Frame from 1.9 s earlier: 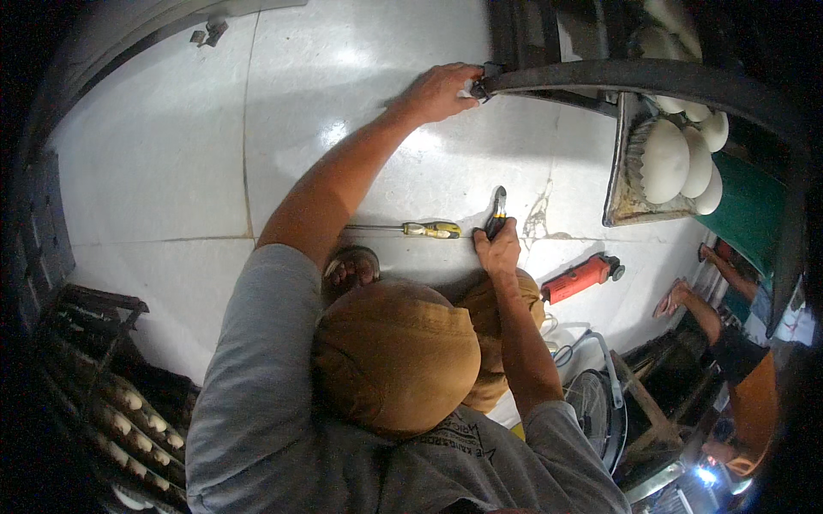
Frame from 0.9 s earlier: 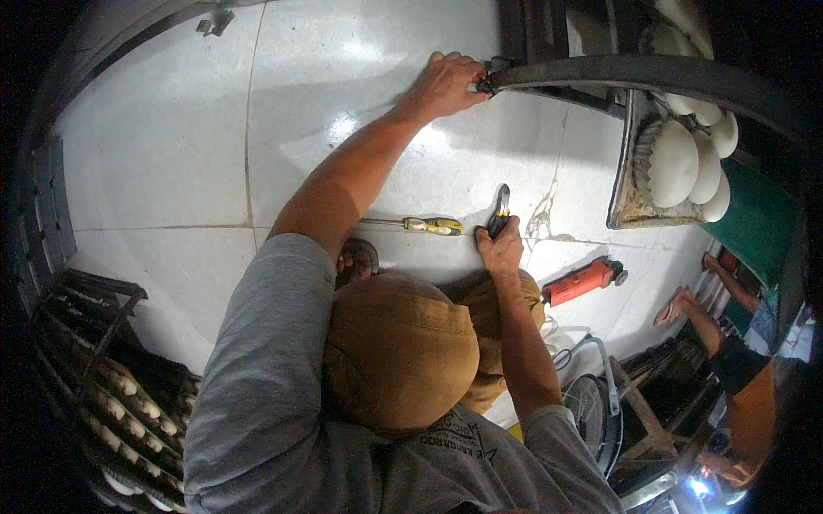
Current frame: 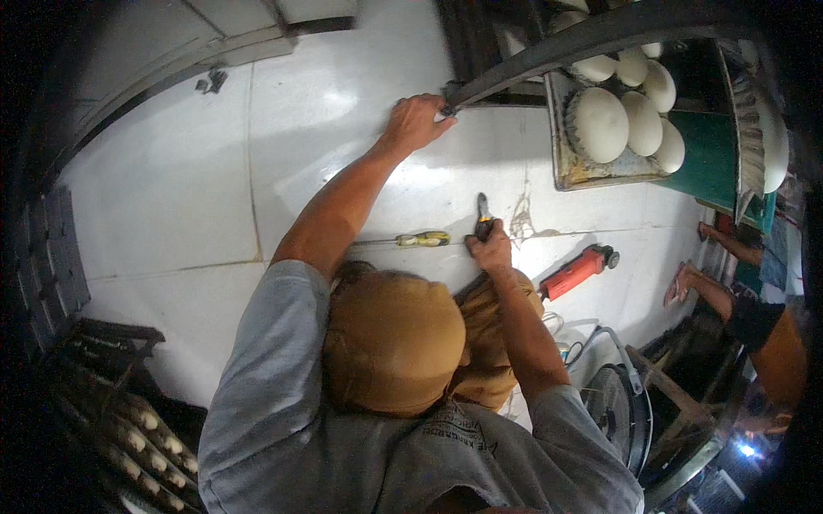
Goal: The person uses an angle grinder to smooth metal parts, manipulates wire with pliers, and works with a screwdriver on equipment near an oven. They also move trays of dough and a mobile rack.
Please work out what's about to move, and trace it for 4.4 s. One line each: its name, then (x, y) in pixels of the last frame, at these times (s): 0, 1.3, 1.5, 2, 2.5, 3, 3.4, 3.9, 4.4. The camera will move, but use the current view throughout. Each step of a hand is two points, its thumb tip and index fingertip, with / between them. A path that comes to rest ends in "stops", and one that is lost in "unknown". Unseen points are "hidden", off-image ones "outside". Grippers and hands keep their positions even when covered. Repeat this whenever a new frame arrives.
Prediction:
pliers with black and yellow handles: (484, 218) (599, 323) (601, 307) (564, 366) (504, 418) (508, 400) (508, 400) (508, 400) hidden
yellow-handled screwdriver: (404, 240) hidden hidden hidden hidden (266, 239) (264, 232) stops
red angle grinder: (576, 271) (576, 271) (586, 269) (563, 341) (511, 400) (518, 405) (539, 417) (539, 417) hidden
mobile metal rack with a few dough trays: (604, 77) outside outside outside outside outside outside (588, 27) (622, 17)
left hand: (453, 122)/(443, 109) (314, 208)/(320, 192) (308, 203)/(314, 186) (328, 177)/(333, 155) (348, 209)/(352, 186) (350, 210)/(352, 188) outside unknown
right hand: (471, 239)/(490, 226) (562, 287)/(562, 299) (557, 274)/(562, 292) (525, 340)/(533, 354) (484, 406)/(499, 413) (492, 387)/(504, 396) (532, 347)/(545, 348) (790, 178)/(781, 152) unknown

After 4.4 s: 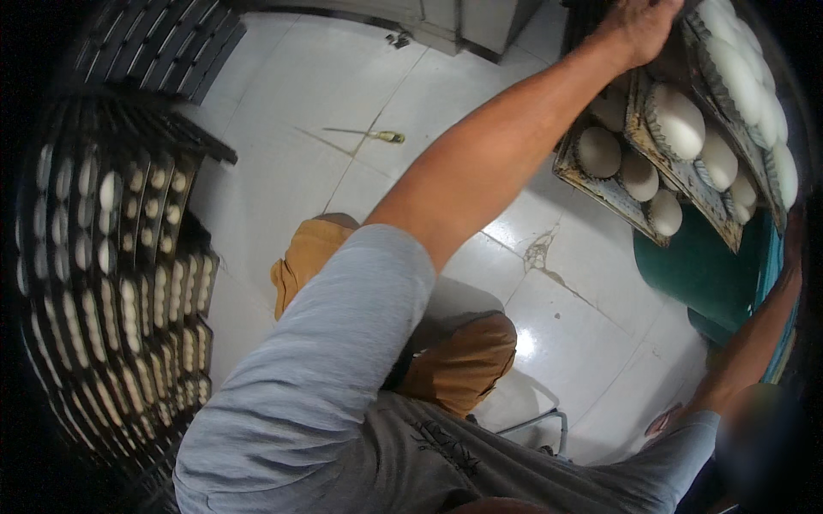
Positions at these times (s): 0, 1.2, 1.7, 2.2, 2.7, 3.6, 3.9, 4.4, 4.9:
mobile metal rack with a few dough trays: (688, 128) (699, 80) (695, 69) (759, 99) (770, 124) hidden hidden hidden hidden
left hand: outside/(683, 12) outside outside outside outside unknown

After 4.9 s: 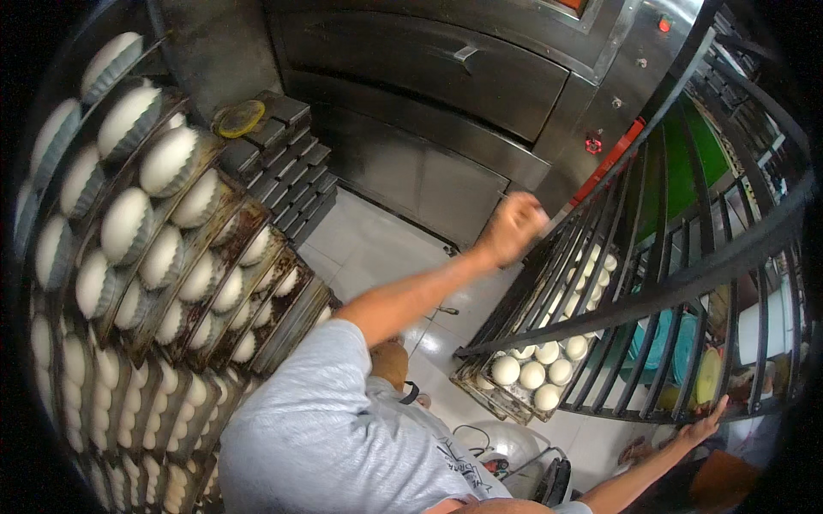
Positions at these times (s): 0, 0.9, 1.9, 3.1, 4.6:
mobile metal rack with a few dough trays: (617, 296) (599, 290) (611, 324) (634, 378) (698, 356)
steel oven door with handle: (431, 67) (436, 72) (479, 70) (592, 112) hidden
left hand: (544, 219)/(536, 204) (407, 75)/(411, 82) (419, 39)/(431, 44) (647, 340)/(635, 330) (679, 271)/(666, 282)
right hand: (724, 401)/(724, 392) (726, 385)/(721, 388) (713, 436)/(710, 433) (718, 417)/(716, 408) (739, 418)/(717, 398)

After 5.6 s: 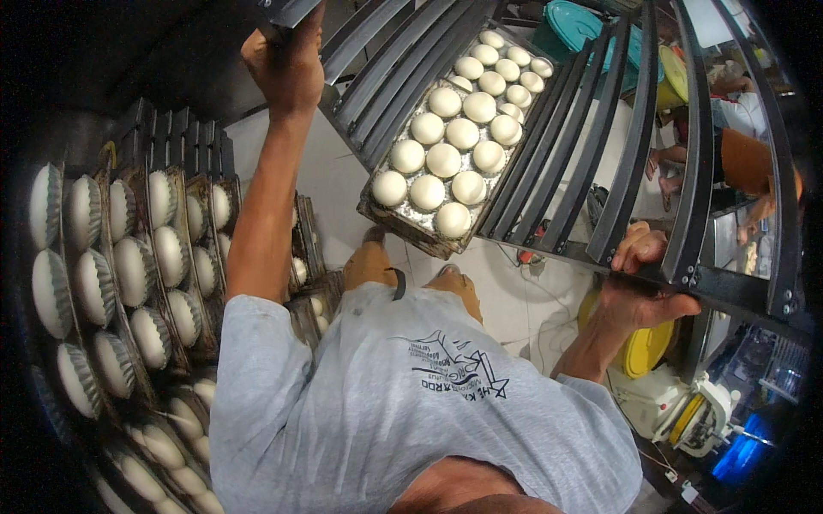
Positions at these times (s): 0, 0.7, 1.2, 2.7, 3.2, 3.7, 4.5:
mobile metal rack with a few dough trays: (495, 141) (459, 129) (430, 95) (542, 120) (514, 130) (616, 132) (570, 64)
left hand: (311, 18)/(308, 29) outside outside (401, 14)/(397, 36) (324, 46)/(297, 65) (252, 28)/(263, 54) outside
right hand: (696, 330)/(641, 249) (676, 353)/(627, 265) (664, 337)/(597, 227) unknown

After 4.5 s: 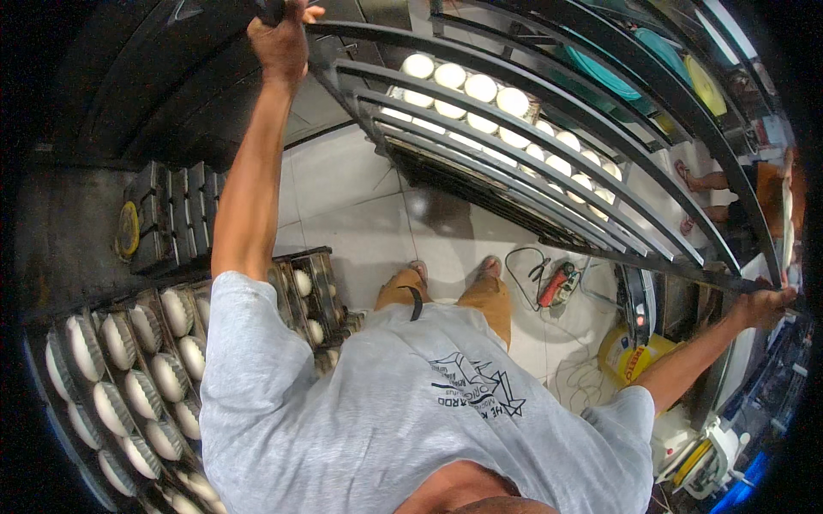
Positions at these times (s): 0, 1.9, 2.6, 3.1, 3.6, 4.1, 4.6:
mobile metal rack with a few dough trays: (514, 135) (591, 144) (575, 104) (608, 132) (617, 122) (619, 111) (617, 104)
right hand: (791, 291)/(780, 271) (802, 270)/(786, 241) (746, 131)/(734, 115) (757, 144)/(741, 124) (777, 178)/(769, 166) (760, 172)/(738, 133) (758, 150)/(729, 119)

